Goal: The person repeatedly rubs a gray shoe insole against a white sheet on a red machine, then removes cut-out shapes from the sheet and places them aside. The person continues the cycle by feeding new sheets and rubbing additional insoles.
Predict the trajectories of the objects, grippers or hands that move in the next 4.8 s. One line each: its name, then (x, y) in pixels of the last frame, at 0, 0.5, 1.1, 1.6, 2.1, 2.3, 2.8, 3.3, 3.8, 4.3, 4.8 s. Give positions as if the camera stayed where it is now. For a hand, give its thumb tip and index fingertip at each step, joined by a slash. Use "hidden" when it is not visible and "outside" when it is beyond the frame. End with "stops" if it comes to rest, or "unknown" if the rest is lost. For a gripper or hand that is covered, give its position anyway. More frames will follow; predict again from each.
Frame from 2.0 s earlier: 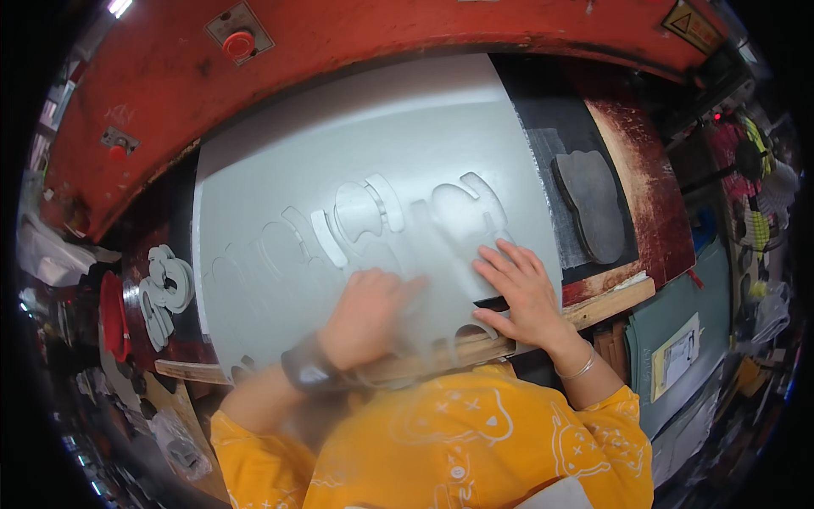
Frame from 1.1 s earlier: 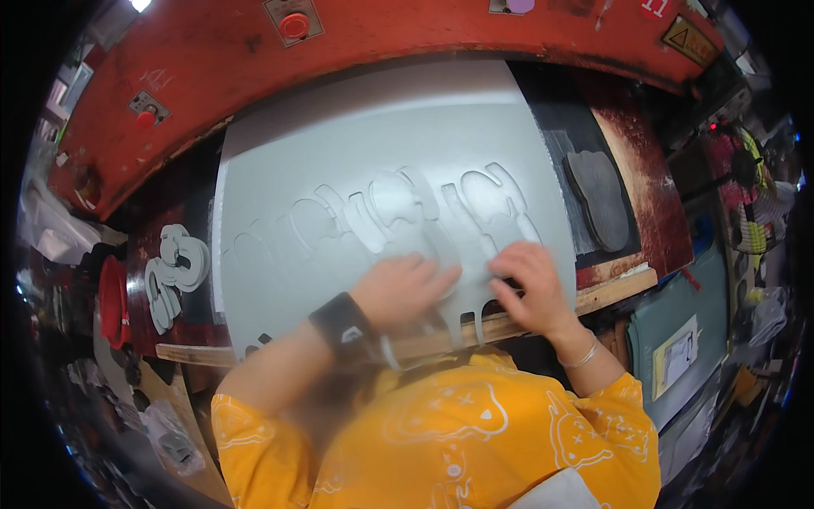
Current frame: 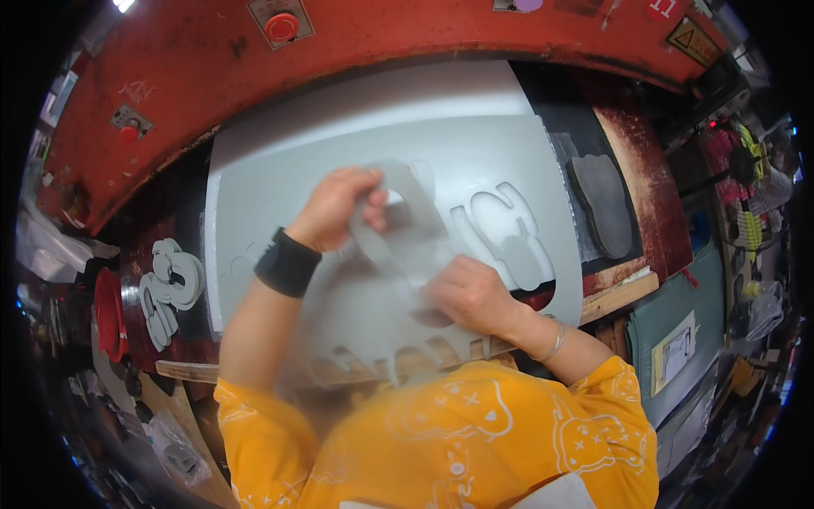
gray perforated material sheet: (388, 248) (391, 242) (392, 241) (378, 246) (378, 246) (378, 246) (378, 246) (378, 246) (363, 245) stops
bunch of gray U-shaped cut-outs: (394, 210) (305, 104) (288, 112) (290, 109) (196, 120) (296, 265) (315, 273) (244, 224) (174, 184) (177, 175) (188, 185)
left hand: (378, 171)/(386, 184) (278, 56)/(284, 72) (266, 55)/(275, 72) (280, 61)/(283, 84) (192, 139)/(213, 113) (333, 317)/(360, 279) (366, 324)/(382, 287) (244, 179)/(267, 176) (159, 124)/(184, 124) (186, 112)/(188, 137) (184, 115)/(196, 125)
right hand: (436, 300)/(426, 289) (440, 297)/(432, 293) (435, 290)/(426, 277) (372, 180)/(374, 170) (405, 211)/(397, 194) (407, 212)/(399, 198) (408, 215)/(399, 200) (376, 337)/(346, 308) (380, 338)/(345, 313) (293, 226)/(288, 199) (304, 231)/(316, 225)

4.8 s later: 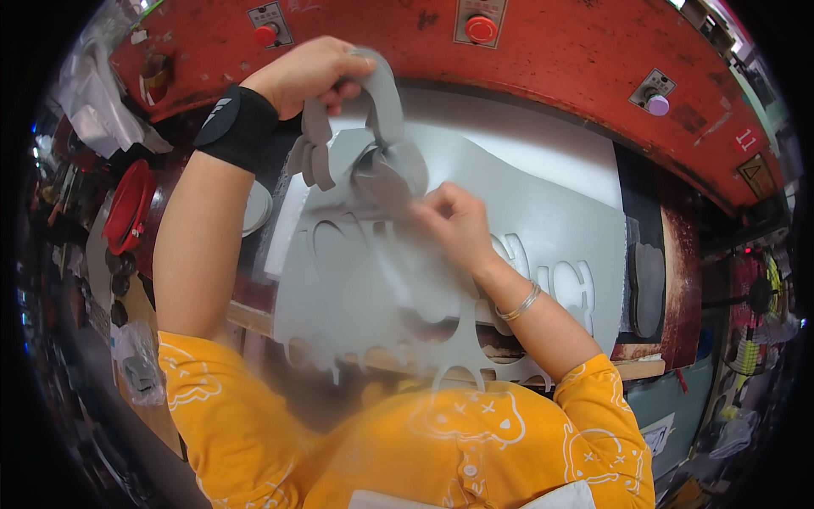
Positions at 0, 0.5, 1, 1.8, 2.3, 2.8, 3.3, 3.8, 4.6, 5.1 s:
gray perforated material sheet: (445, 248) (445, 248) (445, 248) (445, 248) (445, 248) (445, 248) (431, 242) (448, 247) (467, 265) (445, 266)
dark gray insole-shaped cutting die: (649, 289) (649, 289) (649, 289) (649, 289) (649, 289) (649, 289) (649, 289) (649, 289) (649, 289) (397, 201)
bunch of gray U-shaped cut-outs: (356, 115) (302, 216) (328, 264) (307, 227) (203, 115) (274, 209) (187, 227) stops
left hand: (365, 49)/(365, 65) (321, 270)/(354, 229) (366, 331)/(374, 289) (297, 206)/(322, 197) (186, 102)/(234, 76) (221, 182)/(242, 191) (198, 242)/(192, 217) (293, 264)/(280, 233) (313, 275)/(303, 248) (329, 273)/(316, 248)
right hand: (414, 214)/(426, 214) (439, 228)/(437, 212) (438, 231)/(435, 224) (336, 287)/(321, 272) (362, 313)/(346, 282) (362, 255)/(345, 217) (550, 228)/(546, 210) (610, 339)/(622, 313) (637, 298)/(652, 273) (440, 256)/(416, 215)

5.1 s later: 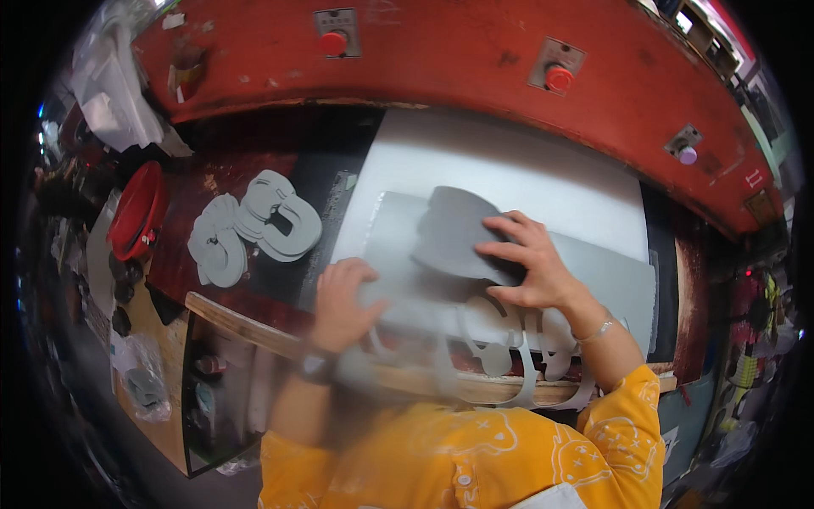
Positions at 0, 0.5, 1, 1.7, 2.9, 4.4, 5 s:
gray perforated material sheet: (496, 299) (496, 299) (496, 299) (496, 299) (508, 220) (497, 280) (497, 280)
dark gray insole-shaped cutting die: (468, 237) (426, 246) (440, 249) (441, 184) hidden (538, 246) (551, 232)
left hand: (383, 303)/(372, 278) (388, 302)/(368, 276) (382, 286)/(375, 224) (428, 292)/(422, 285) (442, 224)/(427, 230) (386, 279)/(368, 237) (491, 256)/(499, 206)
right hand: (502, 289)/(485, 251) (468, 291)/(446, 248) (491, 292)/(495, 235) (676, 173)/(704, 171) (641, 264)/(642, 274) (556, 285)/(546, 238) (584, 278)/(598, 228)

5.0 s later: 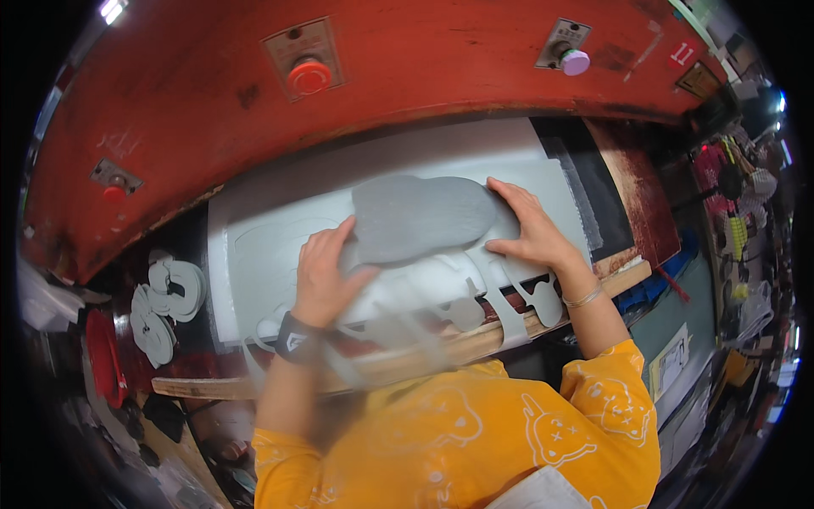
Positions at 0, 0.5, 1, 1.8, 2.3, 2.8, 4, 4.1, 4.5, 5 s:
gray perforated material sheet: (407, 267) (407, 267) (407, 267) (407, 267) (407, 267) (413, 282) (442, 351) stops
dark gray insole-shaped cutting die: (422, 219) (425, 216) (422, 217) (420, 216) hidden hidden (470, 384) (503, 375) (573, 355) (593, 327)
left hand: (370, 272)/(352, 219) (375, 271)/(355, 224) (374, 288)/(359, 259) (382, 331)/(368, 319) (392, 347)/(383, 351) (389, 344)/(379, 351) (396, 416)/(364, 386) (395, 421)/(363, 391) (394, 419)/(367, 394) (382, 419)/(358, 395)
right hand: (488, 246)/(486, 182) (488, 234)/(488, 185) (484, 248)/(498, 188) (521, 219)/(531, 188) (621, 137)/(669, 126) (583, 259)/(585, 267) (484, 388)/(457, 354) (508, 380)/(494, 343) (570, 365)/(575, 324) (586, 345)/(601, 300)

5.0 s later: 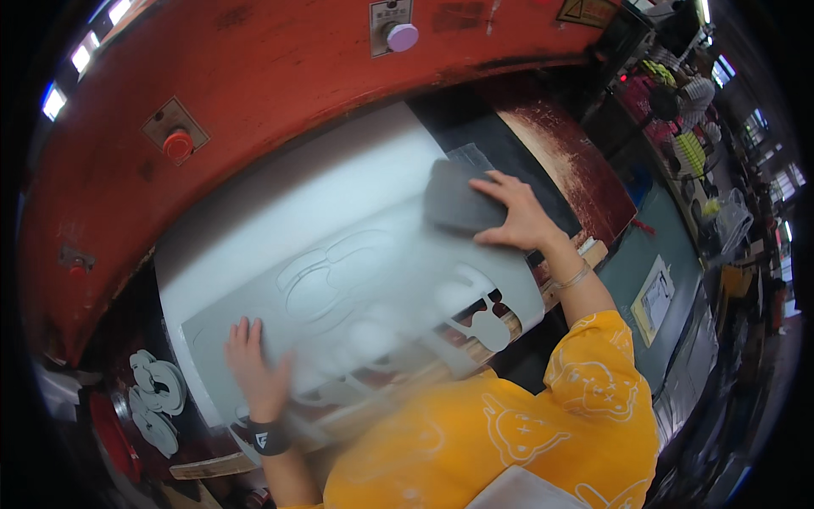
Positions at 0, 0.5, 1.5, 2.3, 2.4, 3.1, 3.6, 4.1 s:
gray perforated material sheet: (369, 305) (362, 298) (380, 335) (383, 351) (383, 351) (358, 346) (355, 351) (362, 346)
dark gray insole-shaped cutting die: (467, 200) (535, 206) stops
second bunch of gray U-shaped cut-outs: (334, 276) (334, 276) (334, 276) (370, 311) (360, 311) (124, 345) (273, 346) (236, 350)
left hand: (286, 354)/(256, 322) (374, 292)/(367, 262) (427, 346)/(410, 313) (342, 318)/(346, 295) (347, 310)/(349, 288) (104, 355)/(118, 351) (326, 380)/(311, 343) (204, 358)/(219, 357)
right hand: (486, 237)/(480, 184) (522, 252)/(529, 222) (416, 274)/(423, 268) (405, 313)/(382, 280) (388, 327)/(356, 288) (416, 328)/(421, 323) (435, 345)/(434, 337) (323, 377)/(292, 367)

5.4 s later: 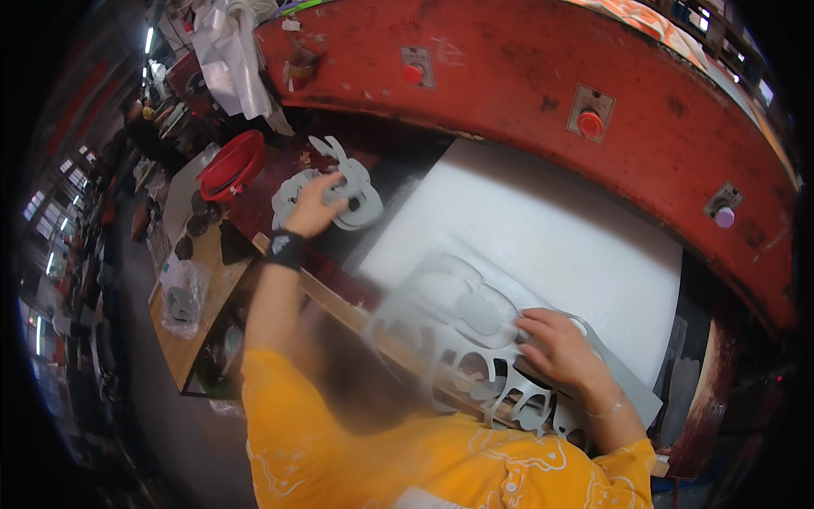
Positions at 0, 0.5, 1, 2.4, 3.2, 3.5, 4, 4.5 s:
gray perforated material sheet: (502, 344) (499, 367) (527, 359) outside outside outside outside hidden
second bunch of gray U-shaped cut-outs: (350, 188) (367, 195) hidden hidden hidden hidden hidden hidden
left hand: (341, 201)/(340, 176) (390, 281)/(387, 252) (438, 194)/(449, 181) (547, 445)/(550, 442) (595, 475)/(594, 471) (602, 498)/(599, 493) (620, 507)/(618, 501) (599, 495)/(597, 488)
right hand: (532, 351)/(526, 327) (631, 458)/(659, 446) outside (344, 472)/(343, 468) unknown

